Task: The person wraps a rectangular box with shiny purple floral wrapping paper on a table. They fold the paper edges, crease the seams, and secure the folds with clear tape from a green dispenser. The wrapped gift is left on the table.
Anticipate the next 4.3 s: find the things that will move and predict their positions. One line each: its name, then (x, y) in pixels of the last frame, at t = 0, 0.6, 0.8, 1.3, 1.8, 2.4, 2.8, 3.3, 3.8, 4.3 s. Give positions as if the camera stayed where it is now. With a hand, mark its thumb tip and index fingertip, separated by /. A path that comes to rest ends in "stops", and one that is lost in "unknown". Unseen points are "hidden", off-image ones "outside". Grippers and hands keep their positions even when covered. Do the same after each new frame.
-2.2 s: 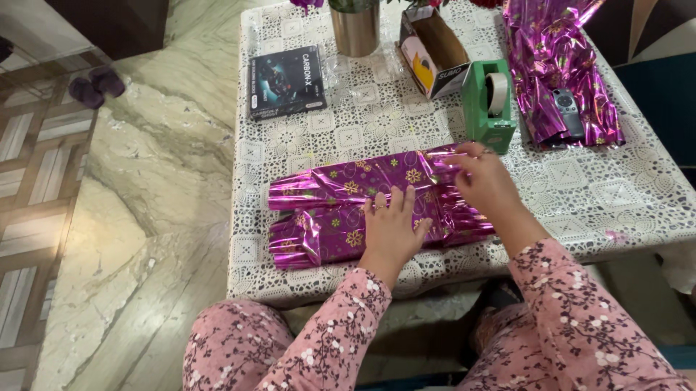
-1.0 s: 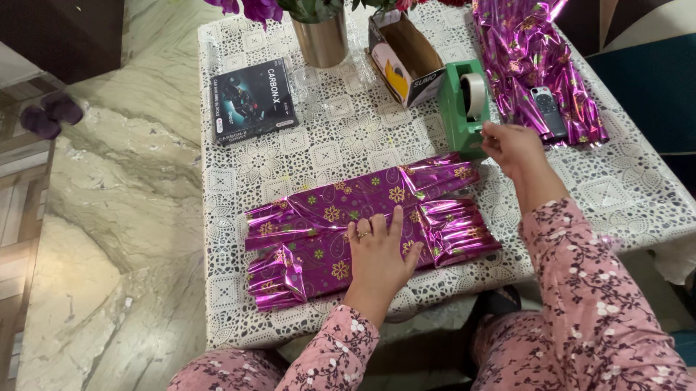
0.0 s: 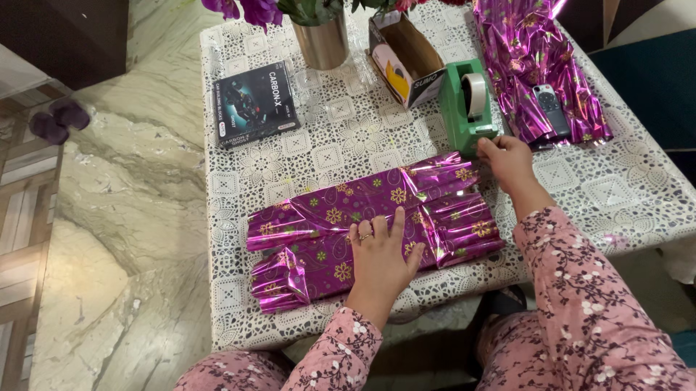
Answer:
left hand: (420, 245)/(396, 208) (420, 245)/(396, 208) (420, 246)/(396, 209) (418, 247)/(395, 209) (418, 248)/(378, 210) (416, 256)/(381, 213) (417, 256)/(381, 213) (417, 258)/(381, 208) (416, 256)/(381, 207) (417, 255)/(389, 212)
right hand: (482, 141)/(482, 150) (479, 142)/(484, 154) (478, 144)/(487, 153) (460, 154)/(455, 157) (400, 197)/(401, 207) (396, 206)/(406, 217) (397, 209)/(426, 223) (405, 215)/(439, 209) (392, 206)/(441, 175) (400, 207)/(449, 162)

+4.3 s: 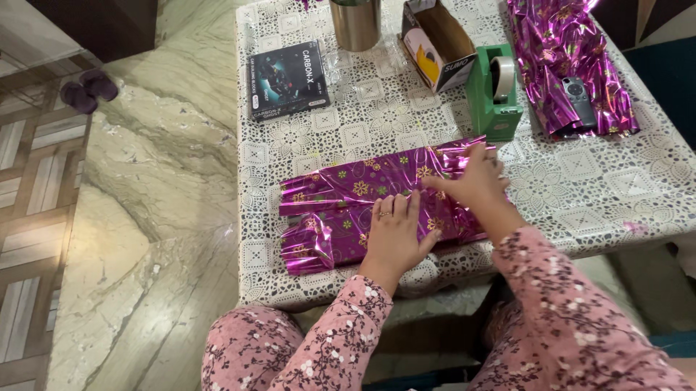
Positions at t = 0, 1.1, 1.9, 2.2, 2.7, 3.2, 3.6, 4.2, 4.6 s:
left hand: (438, 233)/(413, 190) (441, 242)/(406, 190) (443, 241)/(407, 190) (441, 243)/(405, 191) (440, 241)/(405, 190) (390, 217)/(380, 199) (375, 230)/(361, 206) (375, 235)/(361, 212) (372, 235)/(361, 212)
right hand: (423, 188)/(474, 147) (514, 94)/(512, 102) (513, 118)/(508, 133) (511, 121)/(513, 138) (506, 127)/(509, 133) (401, 177)/(397, 172) (397, 194)/(395, 187) (388, 202)/(393, 203) (383, 206)/(387, 205)

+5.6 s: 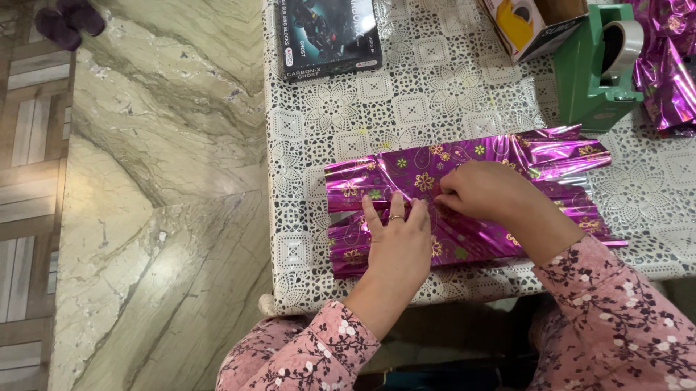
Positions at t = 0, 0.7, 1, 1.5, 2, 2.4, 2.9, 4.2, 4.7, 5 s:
left hand: (427, 240)/(421, 205) (421, 242)/(421, 206) (425, 239)/(421, 205) (432, 241)/(421, 211) (349, 195)/(334, 221) (368, 214)/(366, 209) (347, 220)/(353, 205) (341, 192)/(346, 198) (346, 203)/(341, 209) (351, 221)/(338, 207)
right hand: (441, 201)/(450, 196) (482, 207)/(511, 186) (454, 199)/(489, 167) (433, 214)/(469, 151) (410, 252)/(412, 179) (403, 248)/(411, 179) (398, 256)/(404, 184) (395, 259)/(406, 181) (395, 256)/(401, 188) (396, 250)/(401, 189)

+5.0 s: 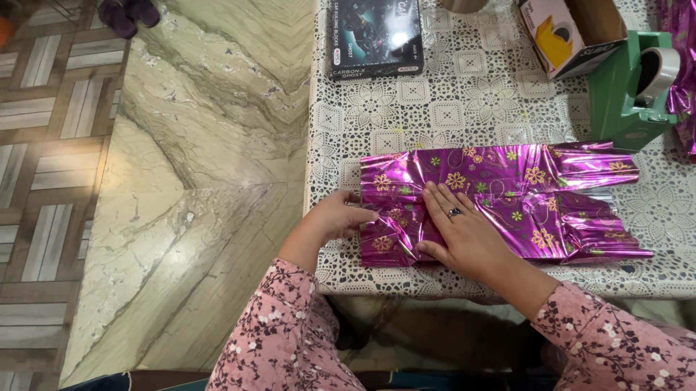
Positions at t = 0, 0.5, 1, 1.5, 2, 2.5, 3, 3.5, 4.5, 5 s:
left hand: (375, 214)/(363, 202) (369, 203)/(364, 203) (406, 211)/(411, 185) (438, 249)/(429, 202) (428, 239)/(423, 193) (436, 243)/(438, 202) (449, 243)/(432, 199) (455, 245)/(435, 200) (447, 248)/(432, 201) (440, 248)/(430, 202)
right hand: (417, 245)/(427, 188) (416, 248)/(424, 191) (416, 256)/(408, 208) (432, 265)/(423, 246) (437, 267)/(436, 201) (459, 247)/(452, 226) (679, 103)/(655, 117) (661, 104)/(653, 114) (616, 151)/(624, 156) (528, 158)/(522, 155)

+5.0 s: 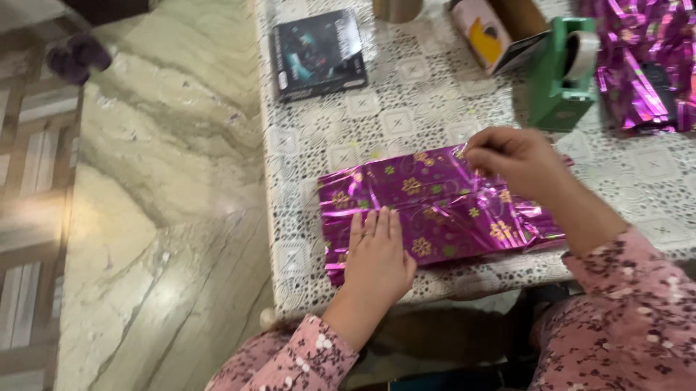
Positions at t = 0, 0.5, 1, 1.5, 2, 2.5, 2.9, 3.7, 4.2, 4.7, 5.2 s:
box in shiny purple floral wrapping paper: (442, 211) (449, 201) (449, 200) (451, 201) (449, 202) (449, 199) (449, 200) (451, 201) (453, 197) (456, 200) (457, 211)
left hand: (405, 254)/(390, 211) (402, 257)/(389, 229) (398, 265)/(388, 239) (396, 265)/(387, 239) (394, 266)/(387, 237) (393, 268)/(388, 240) (394, 268)/(387, 239) (391, 268)/(387, 241) (392, 271)/(384, 238) (430, 264)/(399, 222) (430, 249)/(406, 210)
right hand: (470, 157)/(465, 155) (400, 204)/(399, 202) (401, 205)/(399, 206) (403, 194)/(394, 188) (403, 202)/(393, 174) (397, 203)/(392, 179) (396, 201)/(391, 177) (423, 204)/(432, 158) (386, 207)/(419, 168) (409, 202)/(425, 166) (516, 209)/(518, 196)

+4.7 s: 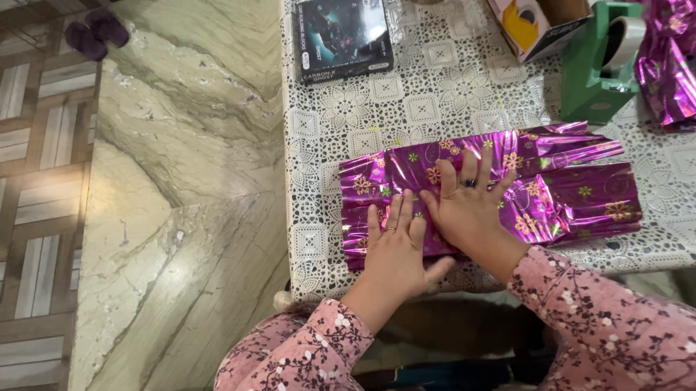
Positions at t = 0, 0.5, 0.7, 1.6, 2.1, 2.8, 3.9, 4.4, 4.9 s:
box in shiny purple floral wrapping paper: (476, 198) (478, 209) (470, 212) (472, 200) (479, 196) (470, 197) (458, 197) (457, 198) (449, 198)
left hand: (446, 263)/(416, 218) (448, 247)/(425, 206) (453, 244)/(457, 201) (463, 236)/(465, 192) (523, 166)/(542, 152) (521, 189)/(531, 175) (527, 185)/(533, 129) (536, 181)/(534, 153) (522, 173)/(521, 172)
right hand: (426, 197)/(444, 161) (540, 210)/(543, 195) (471, 255)/(476, 214) (473, 217)/(537, 174) (490, 234)/(530, 194) (523, 205)/(557, 173) (582, 154)/(595, 140) (561, 172)/(584, 152) (534, 162)/(527, 157)

